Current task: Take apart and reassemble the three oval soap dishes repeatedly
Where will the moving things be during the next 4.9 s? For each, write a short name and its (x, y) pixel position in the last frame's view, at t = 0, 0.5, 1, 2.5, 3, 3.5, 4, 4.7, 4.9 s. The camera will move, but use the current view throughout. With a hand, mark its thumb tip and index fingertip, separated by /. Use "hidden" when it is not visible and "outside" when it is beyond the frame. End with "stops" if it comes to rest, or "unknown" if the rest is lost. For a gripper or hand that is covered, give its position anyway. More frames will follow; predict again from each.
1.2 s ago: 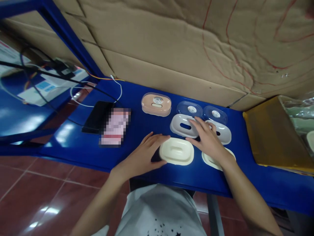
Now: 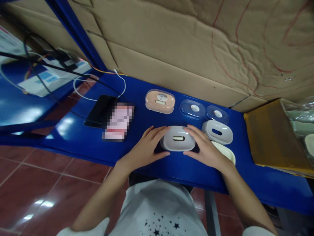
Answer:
gray slotted soap dish tray: (179, 138) (178, 144) (177, 151) (178, 150) (178, 147) (176, 147) (177, 146) (185, 134) (185, 121)
clear oval lid with sticker: (192, 109) (192, 109) (192, 109) (191, 124) (180, 144) (178, 145) (178, 145) (187, 132) (186, 118)
left hand: (168, 152)/(172, 128) (168, 159)/(173, 129) (167, 167)/(175, 135) (166, 160)/(174, 137) (167, 157)/(173, 132) (168, 157)/(174, 133) (169, 158)/(175, 135) (165, 146)/(171, 131) (165, 147)/(171, 136)
right hand: (185, 152)/(184, 128) (187, 156)/(181, 135) (185, 164)/(179, 139) (191, 137)/(192, 120) (190, 161)/(183, 141) (186, 160)/(179, 144) (184, 159)/(175, 144) (190, 145)/(185, 130) (192, 131)/(185, 116)

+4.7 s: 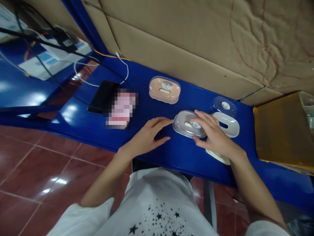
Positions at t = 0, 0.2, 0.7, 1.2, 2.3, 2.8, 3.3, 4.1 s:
gray slotted soap dish tray: (189, 125) (190, 112) (191, 106) stops
clear oval lid with sticker: (191, 123) (191, 109) (192, 103) stops
gray slotted soap dish tray: (225, 125) (225, 125) (225, 125) (225, 125) (194, 145) (191, 142) (188, 141) (187, 139)
cream oval soap dish base: (219, 154) (219, 154) (224, 147) (193, 141) hidden hidden hidden hidden
left hand: (168, 136)/(174, 122) (168, 137)/(175, 127) (168, 138)/(174, 131) (175, 155)/(186, 136) (177, 154)/(186, 127) (175, 150)/(186, 131) (174, 149)/(187, 132) (175, 148)/(183, 127)
right hand: (194, 137)/(189, 121) (196, 122)/(190, 107) (218, 145)/(215, 134) (196, 149)/(188, 135) (196, 158)/(190, 136) (191, 155)/(187, 135) (187, 154)/(184, 136) (220, 120)/(225, 106)

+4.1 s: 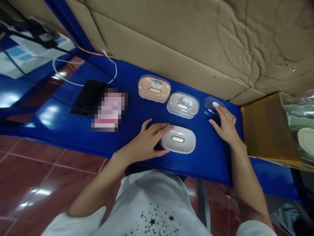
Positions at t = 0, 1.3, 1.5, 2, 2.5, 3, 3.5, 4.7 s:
peach slotted soap dish tray: (154, 90) (154, 90) (154, 90) (154, 90) (154, 88) (158, 117) (162, 136) (169, 135)
clear oval lid with sticker: (155, 85) (155, 85) (155, 85) (155, 85) (154, 84) (159, 114) (162, 132) (155, 98)
gray slotted soap dish tray: (178, 140) (177, 141) (176, 141) (176, 142) (210, 125) (216, 125) stops
clear oval lid with sticker: (214, 107) (178, 139) (177, 139) (178, 140) (211, 123) (217, 121) stops
left hand: (167, 149)/(175, 128) (171, 154)/(176, 124) (171, 153)/(176, 126) (171, 153)/(177, 127) (160, 104)/(173, 92) (157, 125)/(169, 118) (160, 145)/(169, 121) (159, 134)/(161, 111)
right hand: (211, 119)/(216, 106) (176, 152)/(176, 132) (176, 152)/(173, 133) (176, 153)/(174, 133) (208, 132)/(209, 117) (189, 140)/(181, 129) (180, 150)/(177, 132) (179, 148)/(178, 129)

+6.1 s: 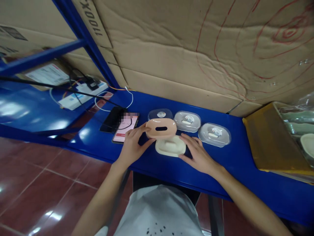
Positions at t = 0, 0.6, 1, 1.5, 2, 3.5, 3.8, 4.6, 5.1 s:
gray slotted soap dish tray: (187, 123) (187, 123) (187, 123) (187, 123) (191, 130) (187, 123) stops
clear oval lid with sticker: (188, 119) (188, 119) (188, 119) (188, 119) (187, 109) stops
gray slotted soap dish tray: (214, 136) (214, 136) (214, 136) (214, 136) (214, 136) (214, 136) (214, 136) (214, 136) (225, 142)
clear oval lid with sticker: (215, 132) (215, 132) (215, 132) (215, 132) (215, 132) (215, 132) (215, 132) (217, 116) (208, 114)
cream oval soap dish base: (170, 146) (163, 155) (163, 155) (163, 155) (163, 155) (163, 155) (163, 155) (163, 155) (162, 148)
left hand: (153, 139)/(150, 130) (154, 142)/(153, 133) (155, 141)/(155, 127) (166, 142)/(170, 134) (187, 142)/(188, 139) (187, 164)/(187, 153) (181, 173)/(182, 156) (181, 159)/(184, 147) (163, 159)/(166, 149)
right hand: (180, 155)/(178, 138) (184, 155)/(180, 146) (199, 135)/(199, 125) (194, 127)/(195, 114) (190, 115)/(191, 107) (192, 133)/(189, 125) (203, 133)/(199, 122) (214, 126)/(215, 110) (222, 138)/(218, 129)

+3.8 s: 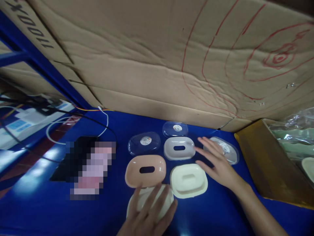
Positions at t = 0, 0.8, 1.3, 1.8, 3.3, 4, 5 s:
peach slotted soap dish tray: (146, 171) (146, 171) (146, 171) (146, 171) (146, 171) (149, 162) (145, 198)
gray slotted soap dish tray: (224, 151) (224, 151) (224, 171) (225, 179) (211, 156) stops
clear oval lid with sticker: (224, 148) (211, 137) (201, 134) stops
cream oval soap dish base: (150, 204) (150, 204) (150, 193) (151, 194) (150, 193) (148, 196) hidden
left hand: (178, 232)/(177, 202) (177, 210)/(179, 190) (152, 210)/(155, 195) (145, 196)/(152, 187) (144, 212)/(140, 188) (142, 215)/(133, 184) (142, 218)/(143, 196)
right hand: (199, 161)/(193, 148) (210, 149)/(208, 130) (222, 167)/(215, 154) (236, 200)/(225, 184) (159, 171)/(156, 144) (162, 173)/(160, 146) (165, 204)/(157, 171)

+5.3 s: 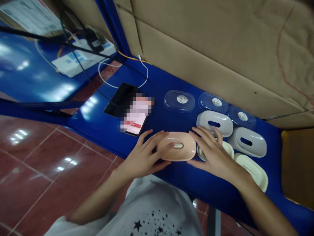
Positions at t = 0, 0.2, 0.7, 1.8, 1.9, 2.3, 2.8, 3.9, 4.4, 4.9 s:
clear oval lid with sticker: (180, 101) (180, 101) (181, 104) (178, 141) (178, 140) (179, 139) (179, 141) (178, 136) stops
left hand: (167, 158)/(176, 144) (171, 159)/(176, 140) (173, 167)/(177, 139) (168, 156)/(170, 135) (168, 156)/(170, 134) (167, 155)/(171, 133) (168, 156)/(173, 136) (168, 153)/(168, 132) (167, 152)/(168, 138) (167, 154)/(167, 141)
right hand: (188, 159)/(188, 133) (191, 143)/(192, 116) (183, 116)/(184, 93) (187, 154)/(188, 131) (187, 154)/(187, 130) (190, 151)/(189, 128) (189, 155)/(189, 132) (186, 150)/(187, 129) (187, 150)/(185, 132) (187, 149)/(180, 135)

